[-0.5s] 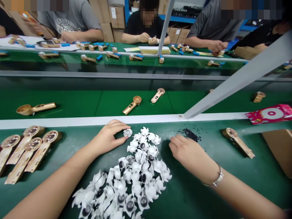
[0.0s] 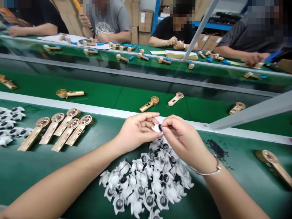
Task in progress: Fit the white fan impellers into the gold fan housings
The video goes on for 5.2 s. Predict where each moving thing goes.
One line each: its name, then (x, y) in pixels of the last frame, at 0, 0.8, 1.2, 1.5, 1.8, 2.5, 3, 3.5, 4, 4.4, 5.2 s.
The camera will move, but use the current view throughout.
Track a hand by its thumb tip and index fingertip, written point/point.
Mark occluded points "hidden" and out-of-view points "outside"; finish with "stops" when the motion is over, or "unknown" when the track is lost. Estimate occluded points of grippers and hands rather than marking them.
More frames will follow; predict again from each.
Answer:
gold fan housing: (176, 99) (176, 99) (158, 97) (156, 103) (150, 108) (143, 113) (143, 114) (158, 99) (161, 104) stops
white fan impeller: (157, 128) (153, 123) (139, 113) (137, 109) (142, 110) (143, 114) (143, 116) (158, 99) hidden hidden hidden
white fan impeller: hidden hidden hidden hidden hidden hidden hidden hidden (156, 132) (156, 133) (154, 120)
left hand: (162, 137)/(161, 117) (159, 129)/(157, 119) (140, 110)/(141, 106) (138, 109)/(139, 102) (145, 115)/(143, 107) (146, 118)/(144, 112) (146, 116)/(145, 114) (153, 124)/(153, 118) (152, 135)/(155, 137) (153, 137)/(158, 128) (154, 124)/(155, 117)
right hand: (165, 128)/(164, 133) (165, 133)/(156, 127) (158, 93)/(162, 92) (154, 107)/(156, 109) (152, 118)/(157, 123) (150, 122)/(154, 127) (153, 123)/(153, 119) (161, 109)/(164, 100) (204, 145)/(201, 146) (206, 161)/(202, 162) (161, 120)/(159, 123)

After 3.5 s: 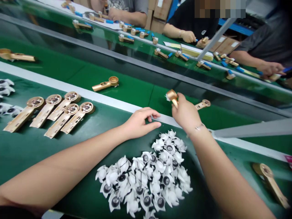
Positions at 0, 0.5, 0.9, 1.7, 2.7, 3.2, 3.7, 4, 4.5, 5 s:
gold fan housing: (173, 98) (101, 78) stops
gold fan housing: (203, 105) (203, 105) (203, 105) (203, 105) (167, 93) (170, 112) (162, 114) (161, 116) (163, 124) (169, 123)
white fan impeller: hidden (163, 132) (162, 133) (165, 120) (153, 109) (151, 104) (154, 111) (156, 112) (159, 118) (163, 118)
left hand: (162, 124)/(162, 117) (158, 135)/(161, 137) (158, 137)/(164, 128) (165, 124)/(166, 117) (155, 109)/(154, 105) (152, 108)/(152, 100) (156, 119)/(157, 107) (157, 121)/(159, 106) (158, 128)/(165, 110) (164, 130)/(168, 110)
right hand: (169, 108)/(173, 99) (210, 153)/(206, 152) (207, 168)/(202, 168) (173, 121)/(170, 124) (170, 102)/(167, 87) (166, 115)/(169, 102) (159, 123)/(160, 107) (159, 125)/(161, 109) (163, 130)/(160, 109) (166, 132)/(164, 107)

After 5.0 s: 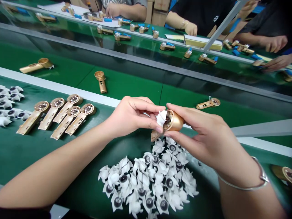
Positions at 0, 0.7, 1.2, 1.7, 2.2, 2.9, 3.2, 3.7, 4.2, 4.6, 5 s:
gold fan housing: (168, 124) (100, 87) stops
gold fan housing: (209, 103) (209, 103) (209, 103) (209, 103) (209, 103) (209, 103) (209, 103) (153, 94) (179, 121) (171, 130) (172, 119)
white fan impeller: hidden (160, 148) (154, 138) (162, 134) (180, 135) (174, 134) (170, 130) (170, 119) (165, 114) (163, 122) (169, 103)
left hand: (163, 131)/(167, 110) (152, 141)/(167, 147) (150, 139)/(158, 134) (167, 133)/(168, 126) (182, 144)/(181, 131) (180, 141)/(174, 131) (176, 134)/(170, 127) (171, 121)/(167, 110) (173, 131)/(168, 109) (168, 135)/(170, 117) (168, 124)/(166, 107)
right hand: (166, 134)/(163, 107) (178, 99)/(184, 101) (222, 168)/(219, 166) (217, 164)/(216, 168) (186, 138)/(184, 141) (185, 142)/(179, 138) (183, 147)/(172, 139) (162, 99)/(157, 91) (169, 136)/(174, 106) (169, 138)/(168, 109) (171, 104)/(172, 103)

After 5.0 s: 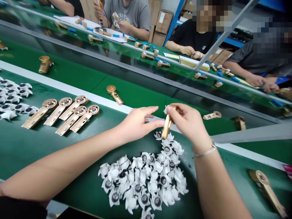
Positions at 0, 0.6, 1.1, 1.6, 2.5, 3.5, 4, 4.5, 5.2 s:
gold fan housing: (168, 122) (120, 86) stops
gold fan housing: (212, 115) (212, 115) (212, 115) (212, 115) (183, 105) (178, 127) (173, 130) (172, 131) (180, 104)
white fan impeller: hidden (159, 134) (160, 131) (166, 132) (153, 116) (163, 119) (167, 122) (166, 125) hidden
left hand: (164, 125)/(164, 113) (159, 138)/(161, 133) (161, 135)/(161, 130) (166, 140)/(169, 127) (154, 115)/(154, 109) (164, 126)/(164, 114) (167, 132)/(170, 118) (166, 135)/(169, 123) (159, 143)/(171, 145)
right hand: (168, 110)/(168, 110) (207, 164)/(205, 163) (199, 162)/(199, 167) (172, 135)/(170, 137) (180, 105)/(182, 99) (172, 134)/(172, 116) (168, 137)/(170, 117) (166, 137)/(169, 116) (188, 121)/(188, 124)

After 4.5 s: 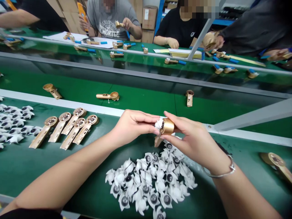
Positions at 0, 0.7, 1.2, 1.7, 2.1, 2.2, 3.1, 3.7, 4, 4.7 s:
gold fan housing: (164, 130) (172, 100) stops
gold fan housing: (190, 97) (190, 97) (190, 97) (190, 97) (190, 97) (190, 97) (154, 91) (160, 115) (159, 115) (151, 118)
white fan impeller: hidden (171, 134) (156, 133) (156, 121) (161, 127) (161, 128) (147, 113) (149, 114) (150, 114) (145, 119)
left hand: (161, 134)/(162, 121) (160, 141)/(173, 141) (157, 139)/(160, 130) (159, 127)/(160, 117) (165, 135)/(161, 125) (165, 136)/(159, 124) (148, 118)/(148, 108) (151, 118)/(148, 112) (151, 119)/(148, 113) (151, 118)/(150, 117)
right hand: (163, 135)/(162, 114) (185, 114)/(188, 117) (205, 155)/(199, 152) (187, 140)/(186, 144) (167, 128)/(165, 131) (167, 129)/(165, 131) (152, 95)/(155, 93) (162, 121)/(158, 118) (162, 123)/(158, 119) (156, 127)/(155, 120)

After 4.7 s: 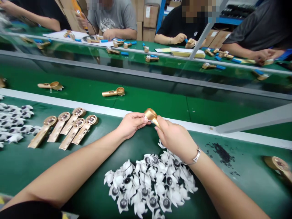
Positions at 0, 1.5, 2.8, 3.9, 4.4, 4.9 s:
gold fan housing: (153, 118) (148, 104) stops
gold fan housing: (85, 129) (85, 129) (85, 129) (150, 137) (151, 146) (148, 146)
white fan impeller: hidden (167, 144) (167, 156) (133, 127) (142, 134) (144, 135)
left hand: (153, 119)/(152, 118) (165, 148)/(166, 136) (175, 175)/(171, 151) (136, 136)/(136, 116) (145, 145)/(143, 130) (147, 146)/(147, 131)
right hand: (158, 128)/(157, 121) (211, 157)/(206, 154) (174, 153)/(171, 156) (151, 143)/(145, 124) (153, 147)/(149, 126) (147, 149)/(143, 128)

